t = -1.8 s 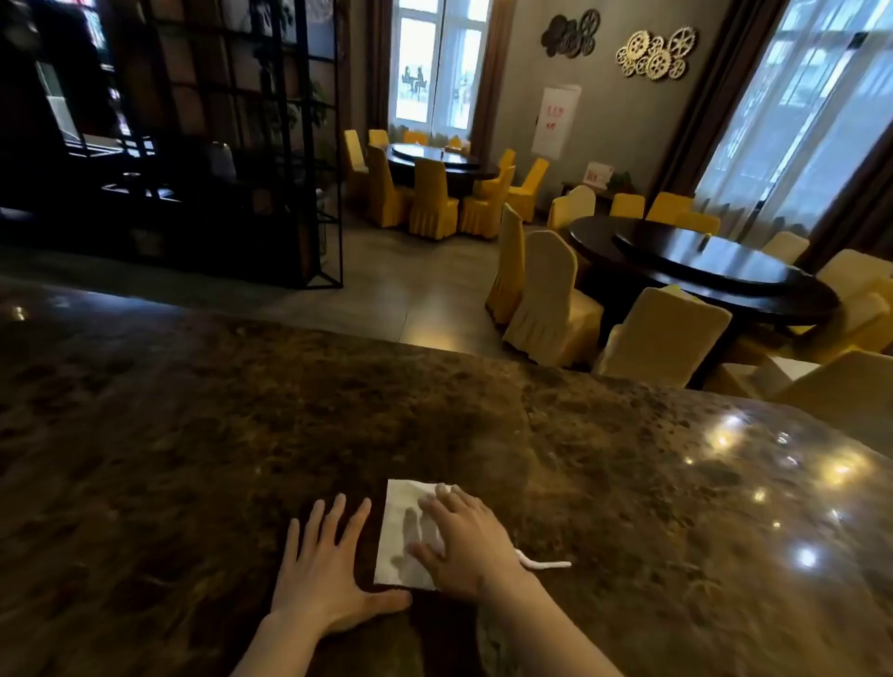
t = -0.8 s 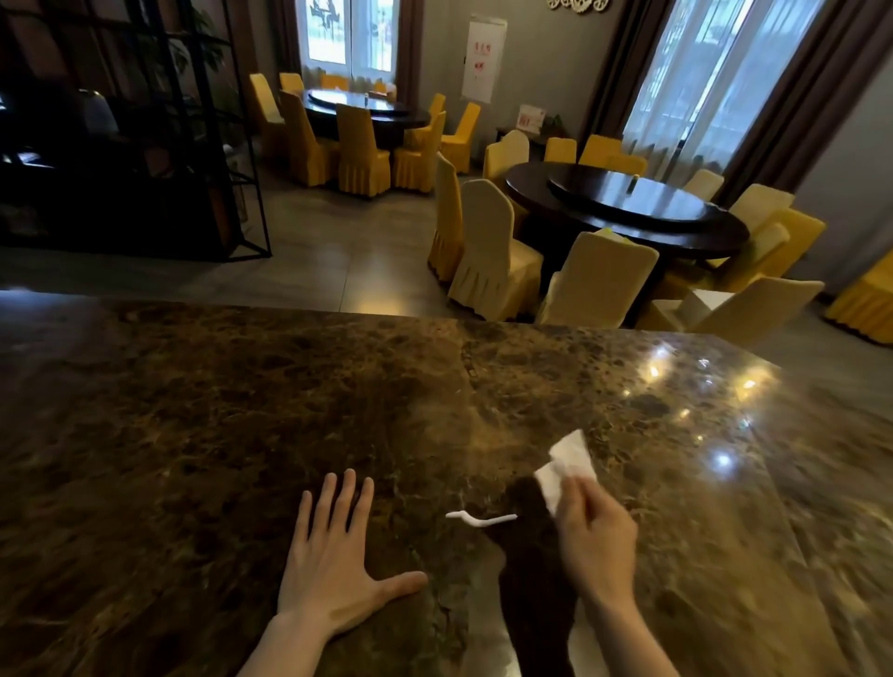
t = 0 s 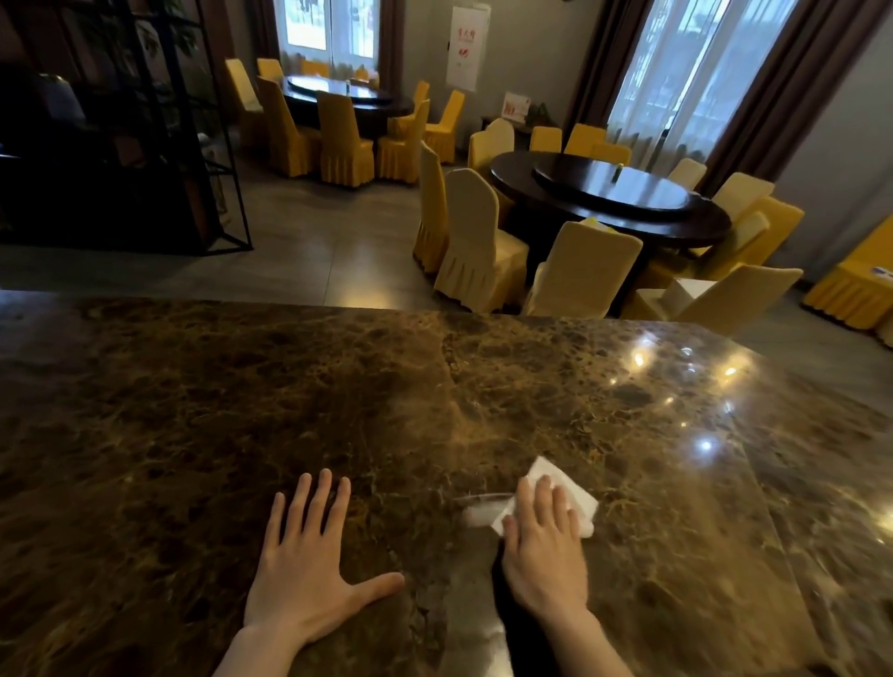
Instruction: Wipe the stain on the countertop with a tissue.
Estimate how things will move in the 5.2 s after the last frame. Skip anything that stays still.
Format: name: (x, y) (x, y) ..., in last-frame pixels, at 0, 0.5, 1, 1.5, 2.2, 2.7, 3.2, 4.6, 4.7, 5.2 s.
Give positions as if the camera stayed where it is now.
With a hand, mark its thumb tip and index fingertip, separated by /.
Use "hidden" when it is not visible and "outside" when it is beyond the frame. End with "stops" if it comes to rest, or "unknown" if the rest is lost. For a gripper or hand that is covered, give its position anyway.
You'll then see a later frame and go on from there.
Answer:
white paper tissue: (548, 500) (545, 507) (534, 507) (509, 510) (598, 490) (491, 498) (504, 504) (521, 503) (478, 516) (607, 498)
right hand: (512, 510)/(528, 473) (520, 514)/(539, 477) (509, 518)/(530, 479) (485, 525)/(503, 481) (608, 504)/(602, 477) (478, 536)/(469, 486) (504, 535)/(485, 525) (510, 529)/(505, 527) (474, 539)/(468, 541) (598, 514)/(590, 505)

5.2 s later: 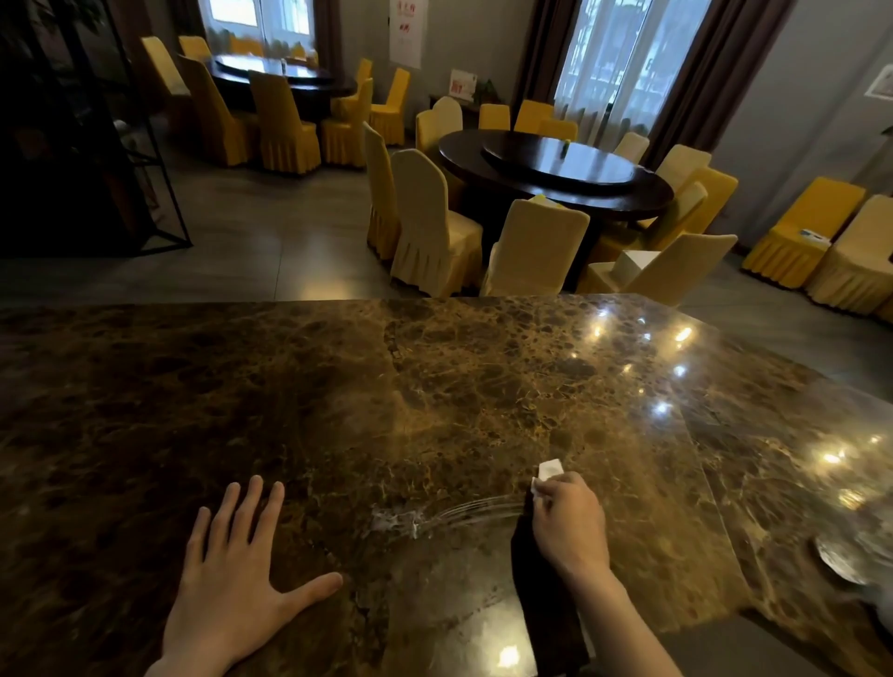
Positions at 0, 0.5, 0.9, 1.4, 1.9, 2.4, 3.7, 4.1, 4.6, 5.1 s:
white paper tissue: (548, 473) (564, 475) (500, 482) (505, 478) (589, 481) (476, 520) (524, 489) (569, 490) (335, 538) (349, 525)
right hand: (540, 490)/(534, 482) (570, 519)/(560, 496) (505, 517)/(496, 499) (513, 497)/(501, 489) (598, 484)/(599, 479) (484, 518)/(469, 510) (531, 486)/(525, 486) (577, 492)/(572, 493) (346, 536)/(333, 536) (359, 558)/(346, 562)

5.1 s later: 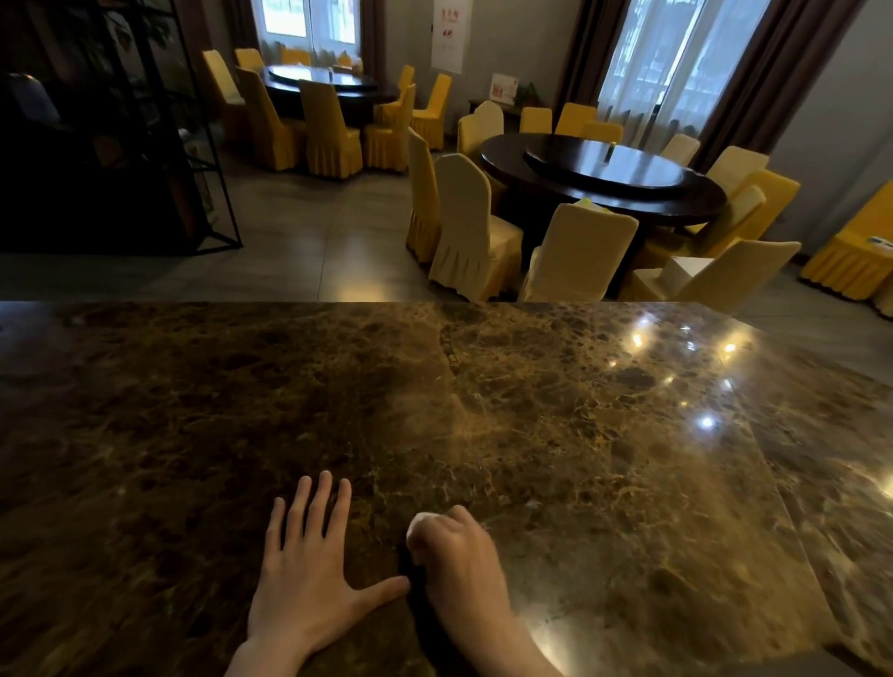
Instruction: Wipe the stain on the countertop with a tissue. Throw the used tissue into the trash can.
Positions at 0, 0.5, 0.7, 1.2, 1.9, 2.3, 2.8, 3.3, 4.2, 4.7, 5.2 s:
white paper tissue: (417, 525) (461, 525) (454, 525) (436, 524) (410, 522) hidden hidden hidden hidden (468, 563) outside
left hand: (407, 577)/(337, 473) (406, 577)/(338, 473) (410, 577)/(341, 473) (408, 574)/(340, 473) (406, 573)/(339, 473) (408, 571)/(340, 473) (410, 572)/(339, 473) (409, 571)/(340, 471) (408, 573)/(340, 472) (413, 569)/(345, 478) (432, 639)/(366, 535)
right hand: (427, 559)/(416, 562) (473, 563)/(465, 558) (555, 526)/(542, 515) (533, 508)/(521, 501) (414, 546)/(402, 547) (466, 486)/(456, 486) (580, 511)/(566, 501) (649, 518)/(643, 508) (492, 517)/(478, 520) (467, 555)/(469, 546) outside

